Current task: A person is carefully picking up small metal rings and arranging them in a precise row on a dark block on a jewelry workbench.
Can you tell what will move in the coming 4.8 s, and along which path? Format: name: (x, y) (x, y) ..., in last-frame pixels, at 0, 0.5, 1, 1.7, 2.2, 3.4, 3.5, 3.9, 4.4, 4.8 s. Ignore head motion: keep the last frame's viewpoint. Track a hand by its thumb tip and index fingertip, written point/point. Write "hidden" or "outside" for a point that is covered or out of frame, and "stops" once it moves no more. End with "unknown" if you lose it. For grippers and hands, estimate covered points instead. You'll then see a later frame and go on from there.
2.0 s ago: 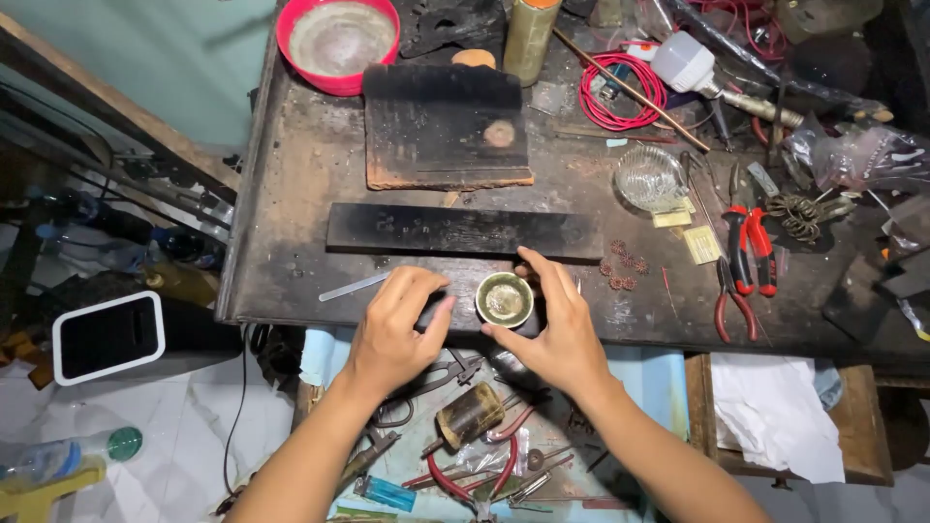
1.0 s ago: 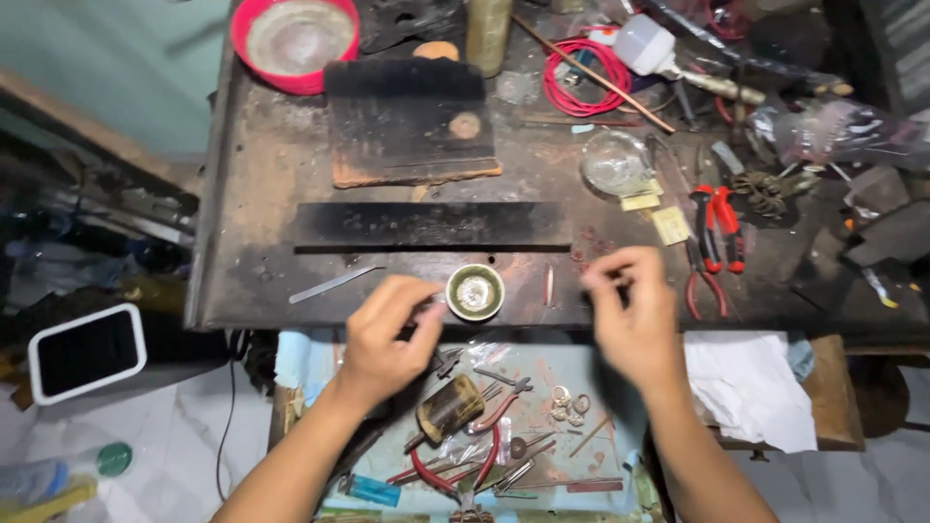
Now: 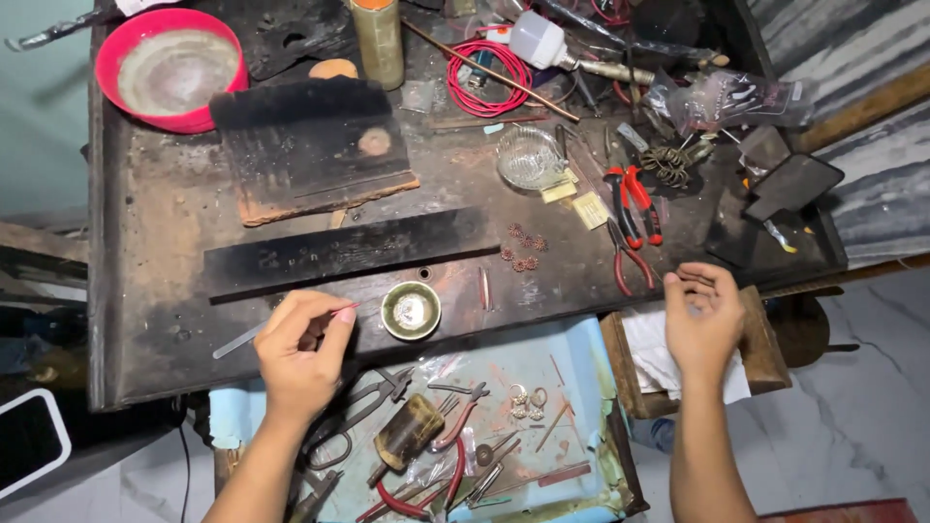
thin red-handled pick: (356, 305) (338, 309) (344, 308) (348, 310) (339, 311) (369, 312) (376, 315) (377, 313) stops
left hand: (345, 307)/(349, 306) (332, 309)/(337, 309) (334, 309)/(339, 308) (337, 312)/(344, 311) (336, 313)/(341, 312) (373, 314)/(377, 314) (378, 316)/(383, 315) (376, 317)/(384, 317) (375, 314)/(380, 312) (379, 309)/(381, 310)
right hand: (672, 278)/(686, 269) (538, 357)/(531, 345) (520, 426)/(512, 415) (494, 431)/(495, 439) (483, 431)/(475, 435) (457, 273)/(449, 265) (459, 274)/(453, 259) (454, 282)/(454, 267) (453, 283)/(460, 264) (453, 276)/(463, 262)

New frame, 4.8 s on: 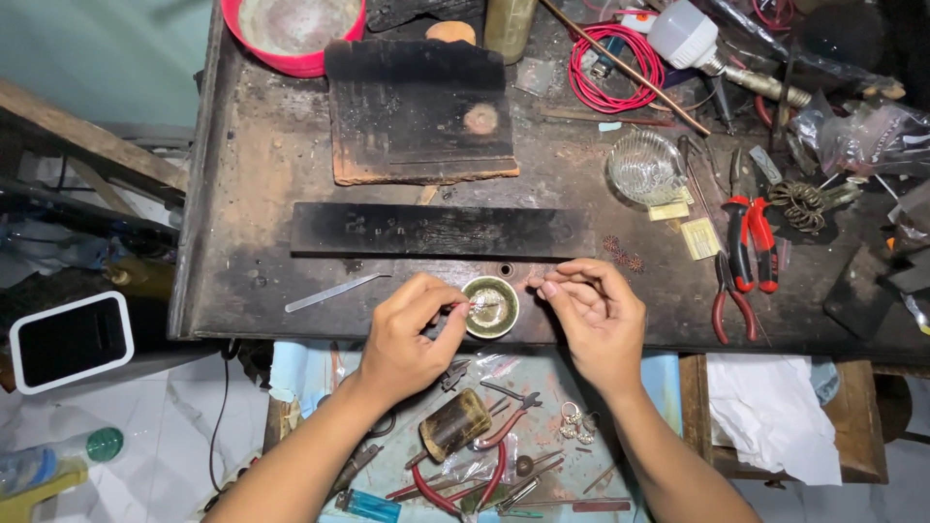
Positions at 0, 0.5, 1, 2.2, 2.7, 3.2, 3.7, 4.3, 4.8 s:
thin red-handled pick: (474, 304) (475, 304) (476, 308) (463, 296) (425, 232) stops
thin metal needle: (543, 283) (554, 277) (554, 278) (547, 270) (494, 224) (472, 219) stops
left hand: (466, 303)/(469, 304) (468, 302)/(470, 306) (467, 305)/(469, 311) (456, 293)/(456, 301) (406, 232)/(410, 239) (412, 232)/(416, 239) stops
right hand: (549, 284)/(562, 271) (561, 277)/(565, 268) (561, 278)/(569, 263) (555, 273)/(567, 263) (502, 224)/(518, 200) (478, 216)/(487, 205) stops

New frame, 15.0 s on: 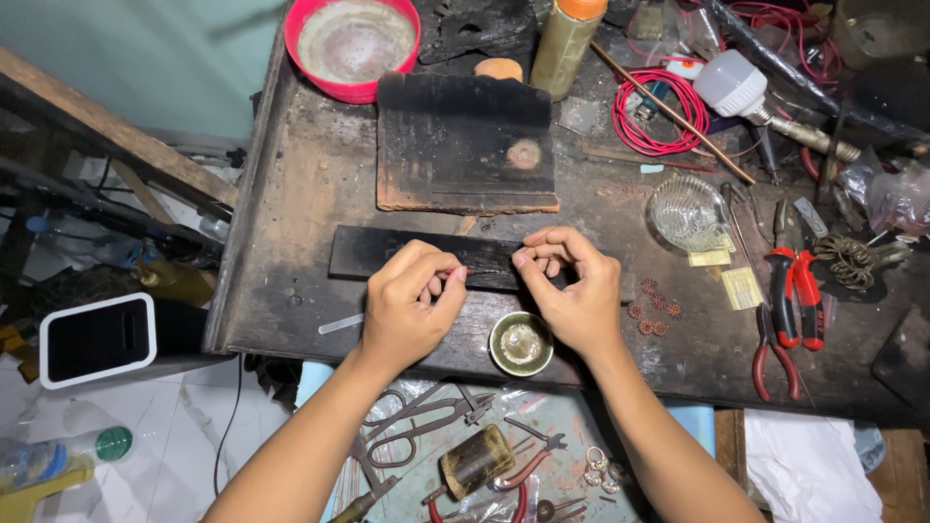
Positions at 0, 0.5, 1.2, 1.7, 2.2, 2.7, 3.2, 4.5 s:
thin red-handled pick: (474, 270) (474, 270) (471, 275) (504, 332) (513, 338) (506, 327) (474, 273) (474, 270)
thin metal needle: (511, 259) (512, 258) (520, 258) (565, 280) (561, 280) (554, 277) (520, 263) (514, 264)
left hand: (458, 267)/(459, 274) (458, 267)/(460, 275) (456, 272)/(458, 281) (496, 325)/(498, 328) (503, 330)/(505, 333) (494, 320)/(496, 324) (456, 270)/(460, 275) (458, 270)/(460, 273)
right hand: (519, 254)/(529, 246) (521, 254)/(529, 247) (526, 251)/(537, 242) (572, 276)/(592, 262) (565, 276)/(584, 264) (558, 275)/(574, 264) (525, 257)/(539, 254) (520, 258)/(531, 258)

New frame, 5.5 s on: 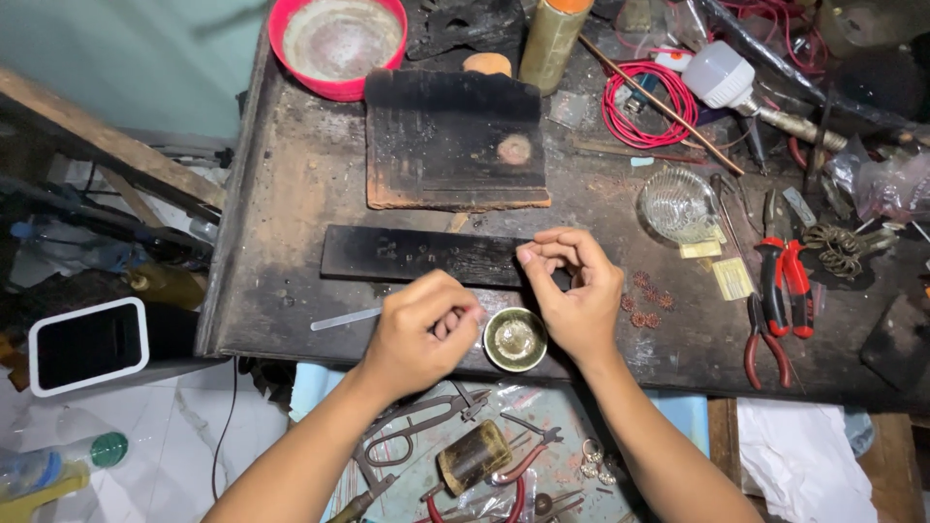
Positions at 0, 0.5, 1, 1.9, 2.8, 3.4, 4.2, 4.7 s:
thin red-handled pick: (487, 315) (503, 331) (504, 335) (503, 335) (473, 268) stops
left hand: (476, 305)/(477, 312) (495, 324)/(497, 327) (498, 328)/(499, 331) (497, 329)/(497, 331) (457, 267)/(459, 271) stops

